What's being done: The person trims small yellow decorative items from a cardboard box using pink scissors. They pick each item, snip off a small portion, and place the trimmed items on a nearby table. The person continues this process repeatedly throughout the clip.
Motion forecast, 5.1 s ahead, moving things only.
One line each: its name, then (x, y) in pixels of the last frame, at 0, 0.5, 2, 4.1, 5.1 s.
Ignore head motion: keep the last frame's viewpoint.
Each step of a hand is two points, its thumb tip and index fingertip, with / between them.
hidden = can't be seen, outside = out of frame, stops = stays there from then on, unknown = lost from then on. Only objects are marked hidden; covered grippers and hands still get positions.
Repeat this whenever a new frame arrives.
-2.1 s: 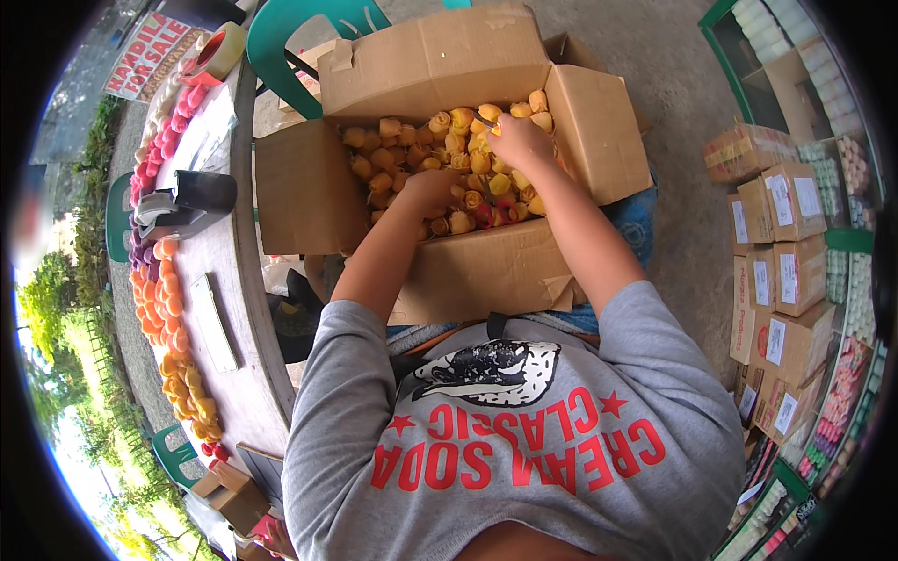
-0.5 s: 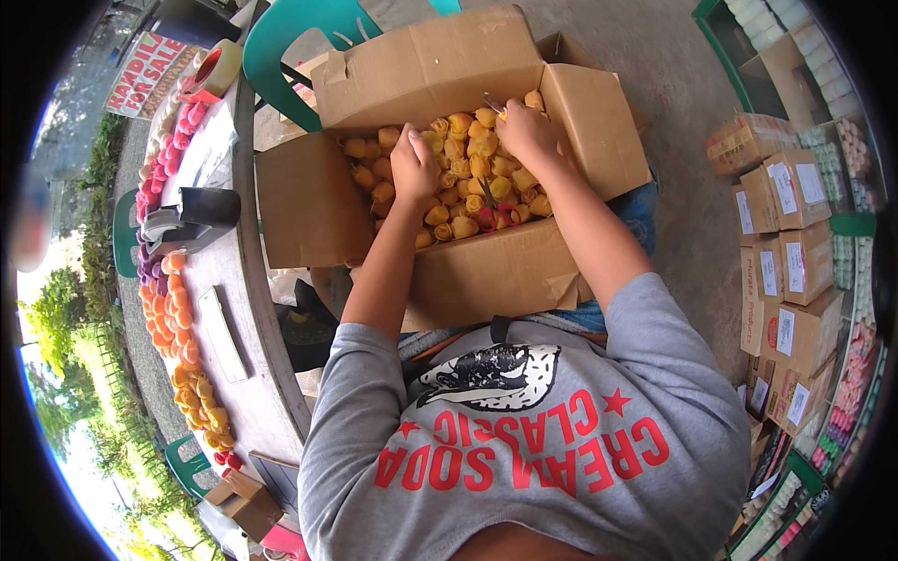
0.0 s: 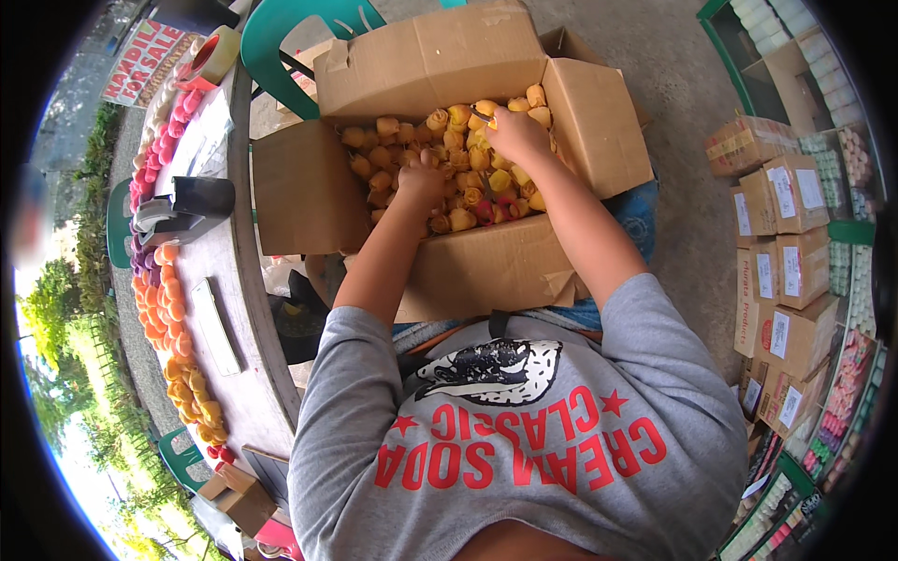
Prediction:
orange utility knife: (491, 122) (489, 121) (470, 145) (485, 126) (470, 146)
yellow rose-shaped candle: hidden (459, 159) (440, 135) hidden hidden
left hand: (432, 200)/(430, 183) (453, 159)/(455, 153) (418, 119)/(440, 134) (444, 212)/(436, 192) (420, 120)/(438, 131)
right hand: (488, 130)/(500, 124) (484, 127)/(496, 122) (462, 150)/(473, 143) (475, 129)/(480, 110) (460, 150)/(471, 143)

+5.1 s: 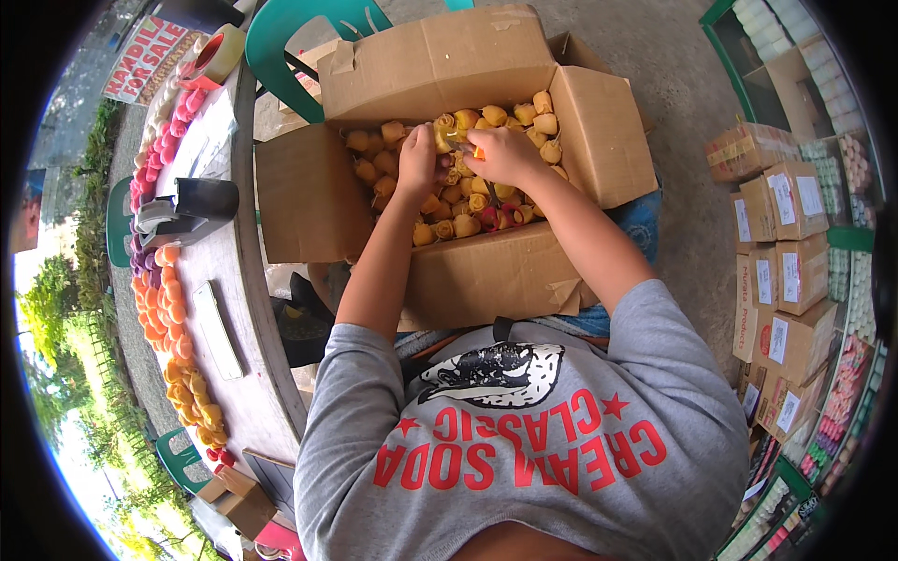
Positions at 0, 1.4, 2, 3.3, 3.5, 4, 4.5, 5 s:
orange utility knife: (476, 151) (496, 123) (497, 125) (479, 148) (475, 155) (467, 142) (493, 128) (471, 152)
yellow rose-shaped candle: hidden hidden hidden (432, 141) (447, 147) (442, 142) (391, 135) (443, 146)
left hand: (425, 125)/(443, 136) (422, 146)/(407, 135) (448, 196)/(443, 182) (424, 126)/(437, 141) (434, 130)/(447, 146) (428, 130)/(444, 141) (378, 127)/(395, 130) (431, 129)/(447, 140)
right hand: (465, 156)/(476, 149) (494, 130)/(506, 127) (492, 134)/(505, 131) (471, 152)/(481, 147) (470, 158)/(478, 154) (480, 143)/(482, 145) (484, 134)/(494, 134) (466, 155)/(474, 150)

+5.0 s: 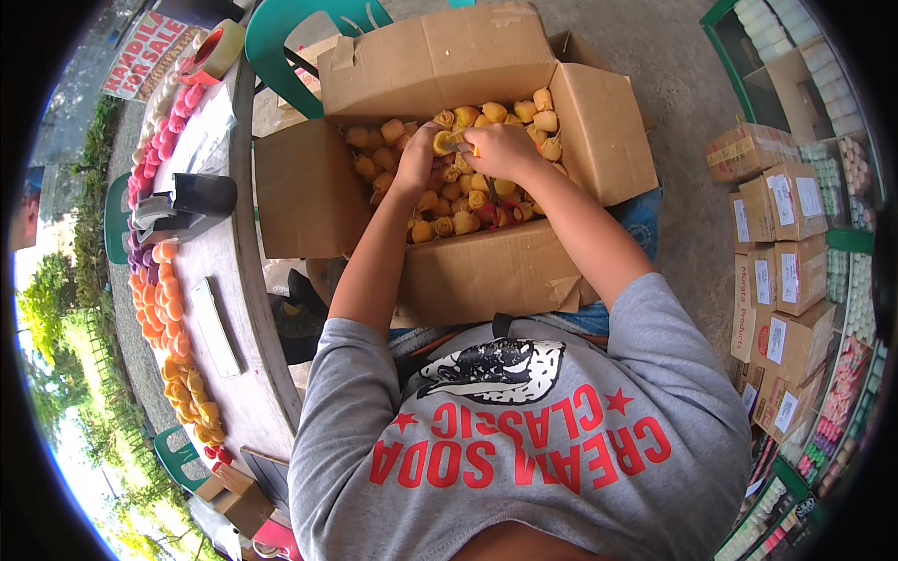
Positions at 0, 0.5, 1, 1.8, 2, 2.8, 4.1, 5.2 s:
orange utility knife: (471, 149) (470, 138) (488, 134) (490, 131) (480, 144) (503, 112) (477, 148) (476, 140)
yellow rose-shaped candle: (443, 143) (437, 139) (388, 128) hidden hidden hidden hidden hidden
yellow rose-shaped candle: hidden hidden hidden (450, 151) (434, 141) hidden hidden hidden
left hand: (432, 125)/(447, 137) (424, 122)/(438, 135) (399, 130)/(378, 126) (447, 140)/(458, 145) (424, 128)/(439, 140) (433, 130)/(446, 139) (423, 127)/(439, 137) (412, 126)/(427, 129)
right hand: (467, 152)/(474, 147) (472, 139)/(478, 137) (483, 139)/(496, 121) (480, 137)/(491, 126) (470, 147)/(478, 140) (494, 116)/(503, 119) (469, 149)/(478, 144) (475, 143)/(483, 143)

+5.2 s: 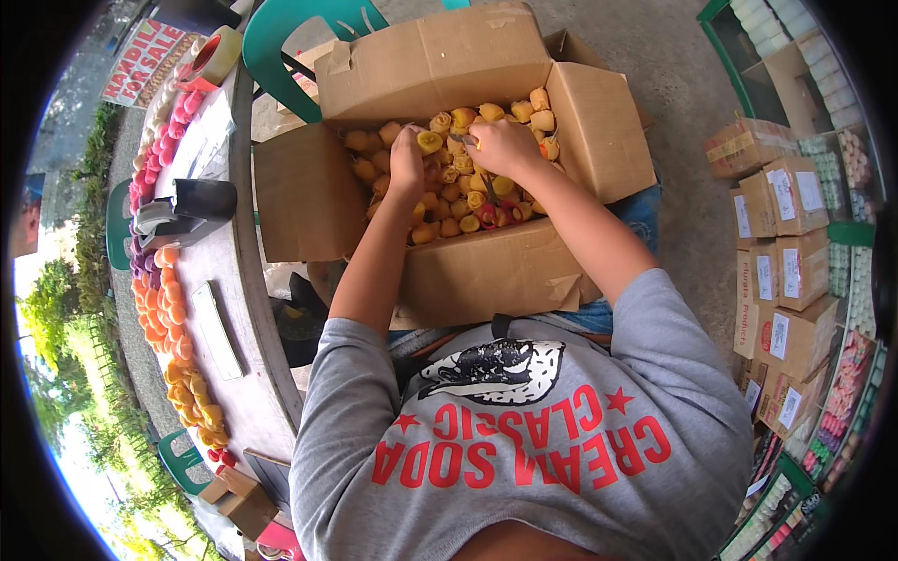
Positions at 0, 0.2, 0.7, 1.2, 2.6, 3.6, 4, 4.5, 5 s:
orange utility knife: (473, 142) (467, 143) (509, 128) stops
pink-handled scissors: (492, 208) (492, 208) (495, 209) (473, 202) (465, 167) (466, 150) stops
yellow rose-shaped candle: (429, 142) (432, 140) (397, 128) (405, 147) (418, 152) (428, 149) (435, 149) stops
left hand: (410, 129)/(424, 132) (410, 128)/(424, 130) (391, 118)/(393, 122) (393, 128)/(400, 126) (403, 126)/(421, 130) (423, 128)/(439, 125) (433, 129)/(450, 126) (430, 124)/(447, 123) (441, 128)/(459, 132)
right hand: (472, 145)/(480, 145) (469, 148)/(478, 142) (496, 183)/(503, 172) (454, 188)/(461, 188) (461, 175)/(468, 164) (463, 150)/(462, 155) (464, 146)/(471, 147) (467, 151)/(485, 139) (464, 151)/(486, 140)

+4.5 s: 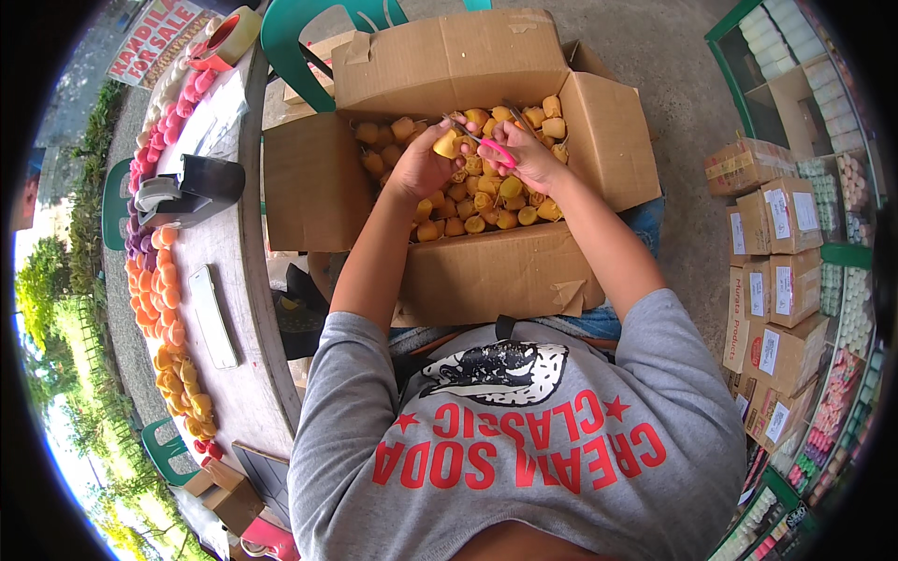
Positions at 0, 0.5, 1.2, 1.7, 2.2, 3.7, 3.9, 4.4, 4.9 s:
pink-handled scissors: (488, 146) (489, 147) (485, 142) (482, 152) (483, 151) (487, 159) (489, 168) stops
yellow rose-shaped candle: hidden hidden hidden (447, 133) (443, 133) (413, 143) hidden hidden hidden
left hand: (446, 121)/(462, 121) (456, 126)/(473, 131) (412, 136)/(394, 120) (457, 141)/(453, 129) (455, 132)/(451, 125) (412, 123)/(417, 110) (439, 150)/(431, 134) (439, 146)/(425, 137) (434, 150)/(433, 129)
right hand: (480, 150)/(498, 140) (478, 150)/(499, 141) (472, 142)/(493, 140) (467, 155)/(490, 147) (470, 155)/(493, 148) (483, 166)/(504, 151) (490, 177)/(504, 163) stops

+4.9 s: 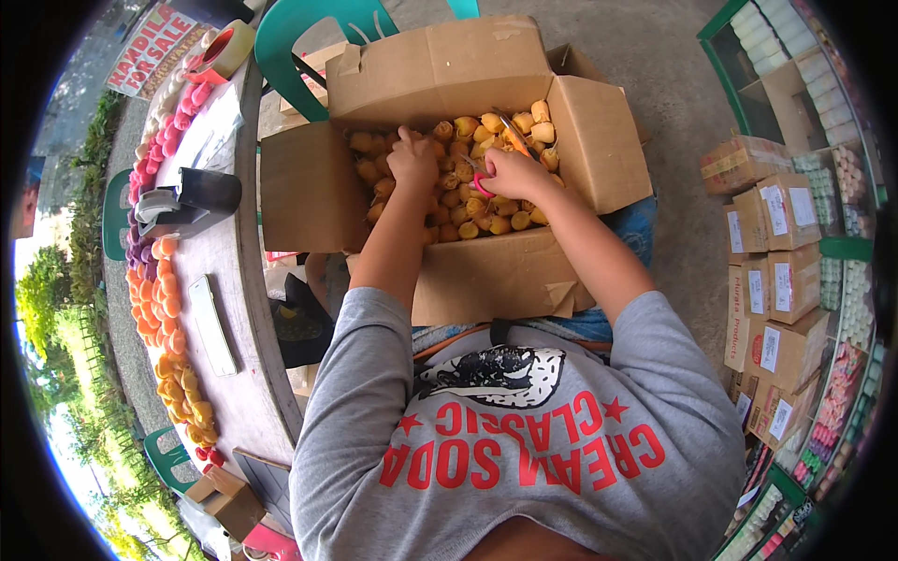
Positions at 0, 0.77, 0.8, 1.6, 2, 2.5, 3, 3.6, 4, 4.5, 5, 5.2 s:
pink-handled scissors: (480, 178) (478, 156) (477, 157) (475, 152) (478, 152) (466, 145) (467, 126) (486, 127) (478, 141) (470, 147) stops
yellow rose-shaped candle: hidden (448, 144) (447, 146) (450, 150) (450, 151) (397, 137) (392, 142) (414, 147) (426, 149) (419, 145) (423, 143) (432, 147)
yellow rose-shaped candle: hidden hidden hidden (443, 178) (443, 177) (404, 154) (409, 159) (427, 171) (431, 173) (427, 167) (428, 168) (433, 172)
yellow rose-shaped candle: hidden hidden hidden hidden hidden hidden (435, 111) (440, 113) (432, 122) (421, 121) (418, 119) (430, 121)
left hand: (429, 157)/(428, 137) (452, 151)/(447, 138) (451, 151)/(448, 138) (457, 145)/(467, 144) (456, 142)/(464, 142) (384, 121)/(397, 123) (380, 124)/(399, 122) (410, 123)/(448, 115) (423, 127)/(443, 125) (411, 120)/(439, 129) (410, 120)/(440, 128) (422, 124)/(450, 134)
right hand: (477, 185)/(497, 174) (465, 154)/(483, 166) (467, 153)/(481, 167) (475, 142)/(478, 165) (472, 149)/(488, 155) (471, 153)/(490, 136) (465, 125)/(479, 133) (497, 113)/(498, 136) (477, 134)/(483, 146) (463, 153)/(476, 150) stops

